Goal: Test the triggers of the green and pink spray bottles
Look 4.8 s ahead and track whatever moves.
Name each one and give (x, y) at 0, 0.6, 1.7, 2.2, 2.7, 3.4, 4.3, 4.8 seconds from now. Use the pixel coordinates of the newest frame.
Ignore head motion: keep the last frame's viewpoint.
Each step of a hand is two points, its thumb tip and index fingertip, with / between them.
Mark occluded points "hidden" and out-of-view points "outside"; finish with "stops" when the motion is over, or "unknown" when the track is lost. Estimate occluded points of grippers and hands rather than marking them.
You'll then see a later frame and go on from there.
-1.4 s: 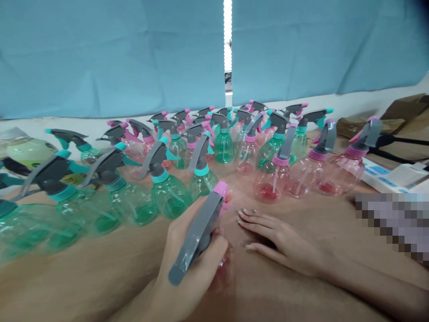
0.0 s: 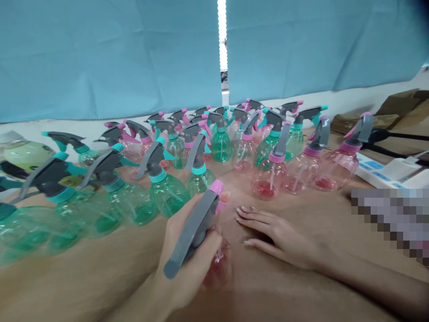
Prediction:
pink spray bottle with grey trigger head: hidden (208, 246) (208, 246) (213, 246) (234, 227) (256, 207) (238, 175) (237, 172)
right hand: (249, 246)/(235, 219) (249, 246)/(235, 219) (249, 246)/(235, 220) (249, 254)/(236, 222) (237, 306)/(225, 223) (241, 236)/(241, 198) (238, 190)/(242, 167) (259, 186)/(263, 166)

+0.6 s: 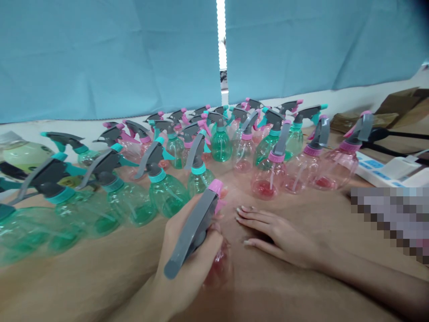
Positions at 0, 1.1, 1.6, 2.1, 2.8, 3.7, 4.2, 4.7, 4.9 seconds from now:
pink spray bottle with grey trigger head: (208, 246) (208, 246) (213, 246) (233, 227) (255, 207) (237, 175) (236, 171) stops
left hand: (214, 229)/(217, 226) (214, 227)/(225, 216) (219, 219)/(223, 208) unknown
right hand: (249, 246)/(235, 219) (249, 245)/(235, 219) (249, 254)/(236, 222) (237, 306)/(224, 222) (241, 236)/(241, 198) (238, 190)/(242, 166) (258, 185)/(262, 166) (274, 174)/(285, 152) (267, 171)/(277, 155)

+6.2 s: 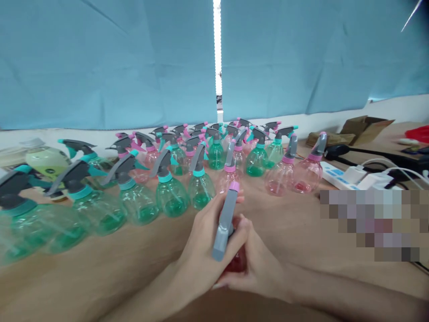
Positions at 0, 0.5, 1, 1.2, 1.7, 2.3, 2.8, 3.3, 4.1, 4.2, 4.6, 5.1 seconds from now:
pink spray bottle with grey trigger head: (233, 243) (215, 226) (214, 216) (214, 215) (218, 209) (219, 207) (219, 208) stops
left hand: (245, 221)/(246, 201) (223, 211)/(226, 210) (220, 200)/(224, 191) (219, 202)/(224, 194) (221, 200)/(222, 199) (223, 200)/(220, 202) (223, 199)/(222, 201) (220, 200)/(218, 203) unknown
right hand: (211, 292)/(214, 229) (223, 284)/(216, 221) (228, 274)/(220, 219) (233, 275)/(221, 220) (235, 274)/(223, 222) (234, 266)/(224, 222) (234, 260)/(224, 222) (235, 256)/(225, 221) (234, 255)/(225, 223) (234, 255)/(224, 223) (236, 255)/(225, 220) (234, 258)/(227, 219)

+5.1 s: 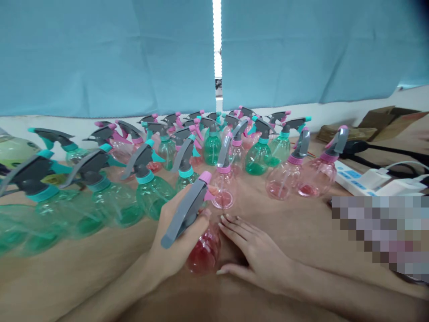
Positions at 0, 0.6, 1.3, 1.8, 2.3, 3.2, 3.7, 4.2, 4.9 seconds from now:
left hand: (207, 210)/(206, 212) (205, 213)/(206, 215) (202, 215)/(203, 218) (202, 213)/(204, 215) (203, 212)/(203, 216) (199, 215)/(196, 220) (205, 216)/(203, 218) (202, 215)/(196, 220) (201, 214)/(202, 216)
right hand: (223, 276)/(219, 227) (223, 271)/(221, 227) (226, 269)/(222, 228) (239, 264)/(226, 229) stops

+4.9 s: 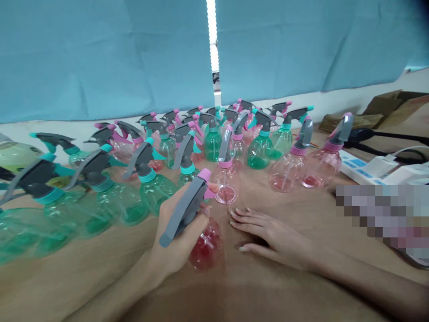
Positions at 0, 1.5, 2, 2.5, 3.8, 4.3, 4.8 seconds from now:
pink spray bottle with grey trigger head: (198, 226) (198, 226) (198, 225) (199, 225) (198, 226) (198, 223) (237, 208)
left hand: (203, 209)/(205, 210) (202, 210)/(204, 210) (208, 208)/(209, 207) (205, 209)/(207, 207) (207, 211)/(209, 210) (206, 206)/(215, 189) unknown

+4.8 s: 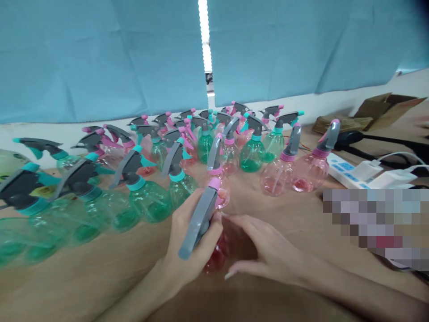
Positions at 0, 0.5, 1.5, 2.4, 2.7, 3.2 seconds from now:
pink spray bottle with grey trigger head: (224, 219) (257, 204) (249, 173) stops
pink spray bottle with grey trigger head: (282, 166) (282, 166) (282, 166) (282, 166) (281, 166) (293, 177)
right hand: (228, 279)/(222, 221) (249, 235)/(248, 208) (248, 183)/(252, 159) (288, 171)/(296, 155) (279, 167)/(286, 153) (287, 181)/(298, 175)

